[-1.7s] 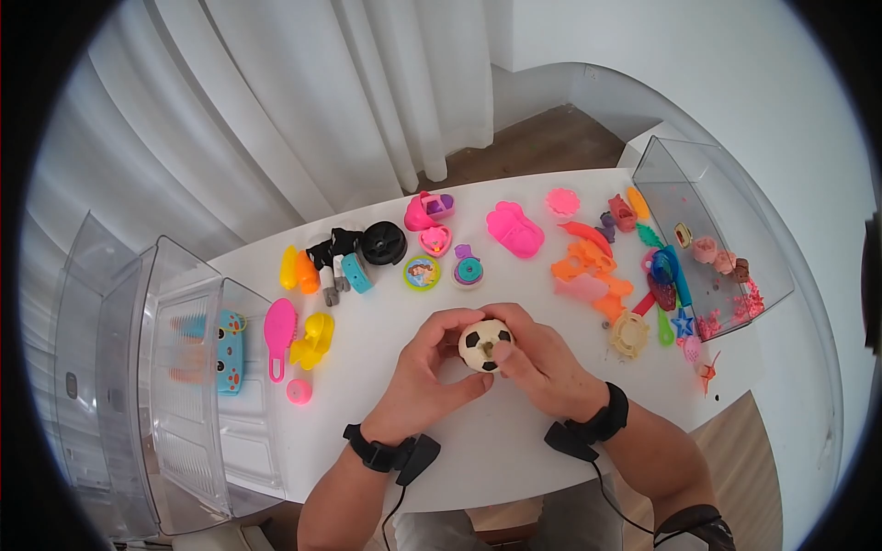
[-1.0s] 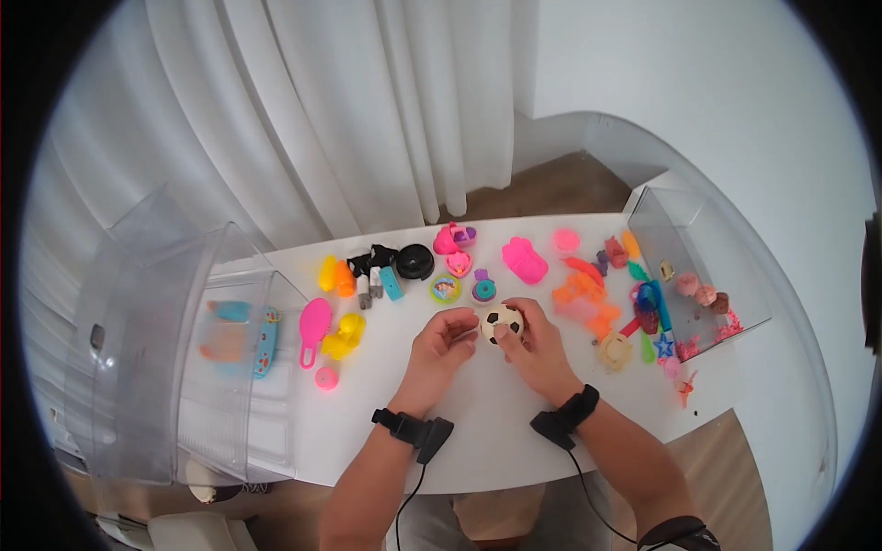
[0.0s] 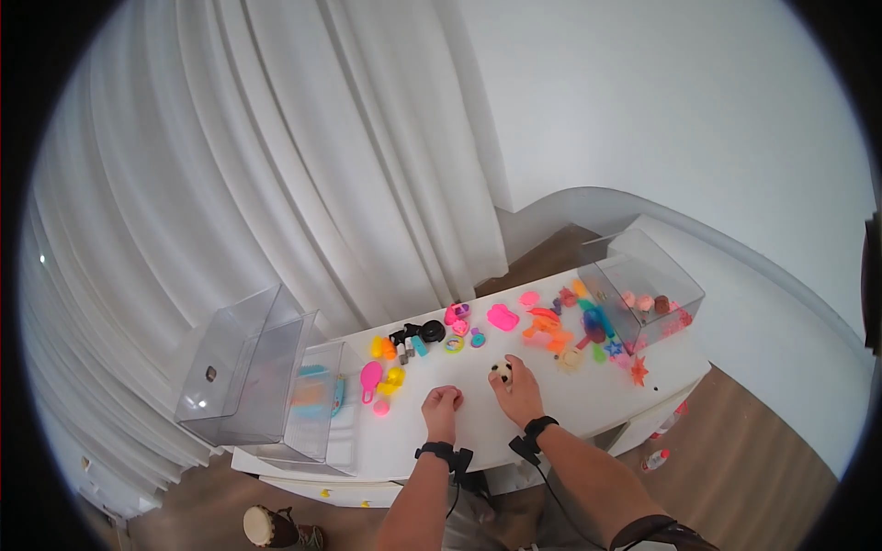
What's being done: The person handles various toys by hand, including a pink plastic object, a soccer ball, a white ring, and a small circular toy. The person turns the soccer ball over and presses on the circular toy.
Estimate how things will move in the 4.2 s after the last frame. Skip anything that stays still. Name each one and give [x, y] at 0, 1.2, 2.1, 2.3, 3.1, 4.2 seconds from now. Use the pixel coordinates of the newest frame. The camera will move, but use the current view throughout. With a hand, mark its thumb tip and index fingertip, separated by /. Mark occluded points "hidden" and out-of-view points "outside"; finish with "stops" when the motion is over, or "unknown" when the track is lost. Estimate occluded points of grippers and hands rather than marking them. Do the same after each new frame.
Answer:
small black and white soccer ball: [502, 373] [477, 382] [481, 387] [488, 371] [482, 380] [482, 385]
left hand: [451, 390]/[454, 389] [493, 396]/[475, 371] stops
right hand: [493, 376]/[508, 358] [480, 371]/[485, 373] [477, 394]/[485, 374] [486, 376]/[491, 366] [482, 387]/[493, 365] [482, 384]/[491, 373]

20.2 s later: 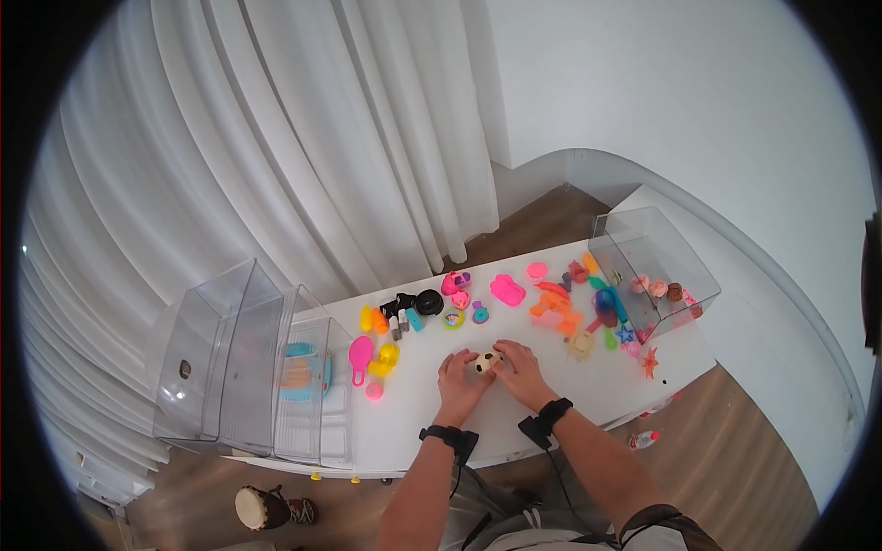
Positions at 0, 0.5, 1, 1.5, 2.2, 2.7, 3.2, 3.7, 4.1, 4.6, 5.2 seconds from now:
left hand: [492, 374]/[473, 355] [469, 361]/[472, 355] unknown

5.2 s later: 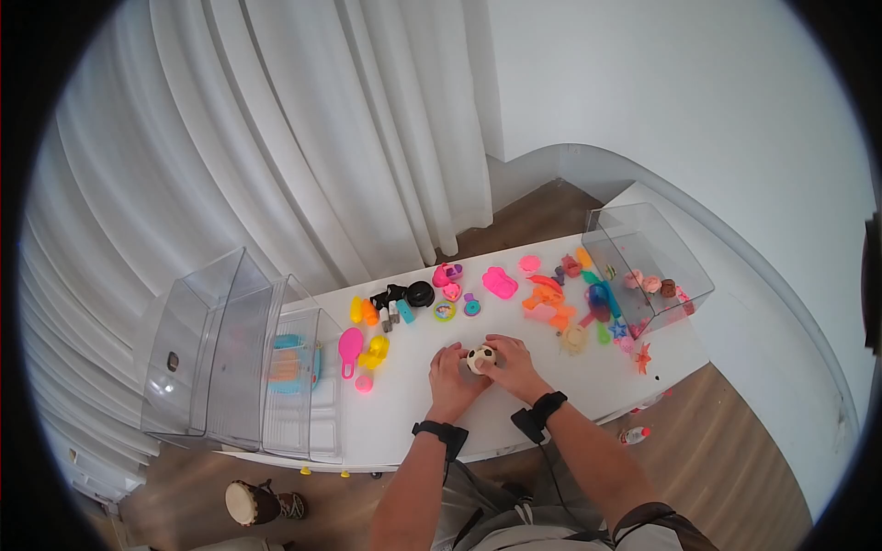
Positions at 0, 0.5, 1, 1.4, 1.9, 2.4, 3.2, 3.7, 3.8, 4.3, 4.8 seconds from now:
small black and white soccer ball: [481, 360] [483, 362] [482, 360] [486, 360] [478, 352] [465, 364] [470, 376] [468, 398] [474, 392] [468, 368] [504, 333]
left hand: [487, 377]/[463, 352] [490, 380]/[468, 353] [491, 380]/[468, 353] [491, 378]/[469, 353] [462, 360]/[459, 347] [432, 355]/[458, 350] [429, 356]/[443, 343] [428, 355]/[447, 343] [428, 355]/[446, 344] [432, 355]/[443, 343] [460, 360]/[442, 342]
right hand: [485, 353]/[486, 344] [486, 356]/[489, 345] [491, 352]/[488, 348] [486, 355]/[487, 349] [482, 362]/[488, 345] [471, 381]/[478, 352] [479, 369]/[491, 328] [466, 399]/[465, 373] [470, 396]/[472, 372] [482, 361]/[489, 332] [506, 341]/[514, 330]

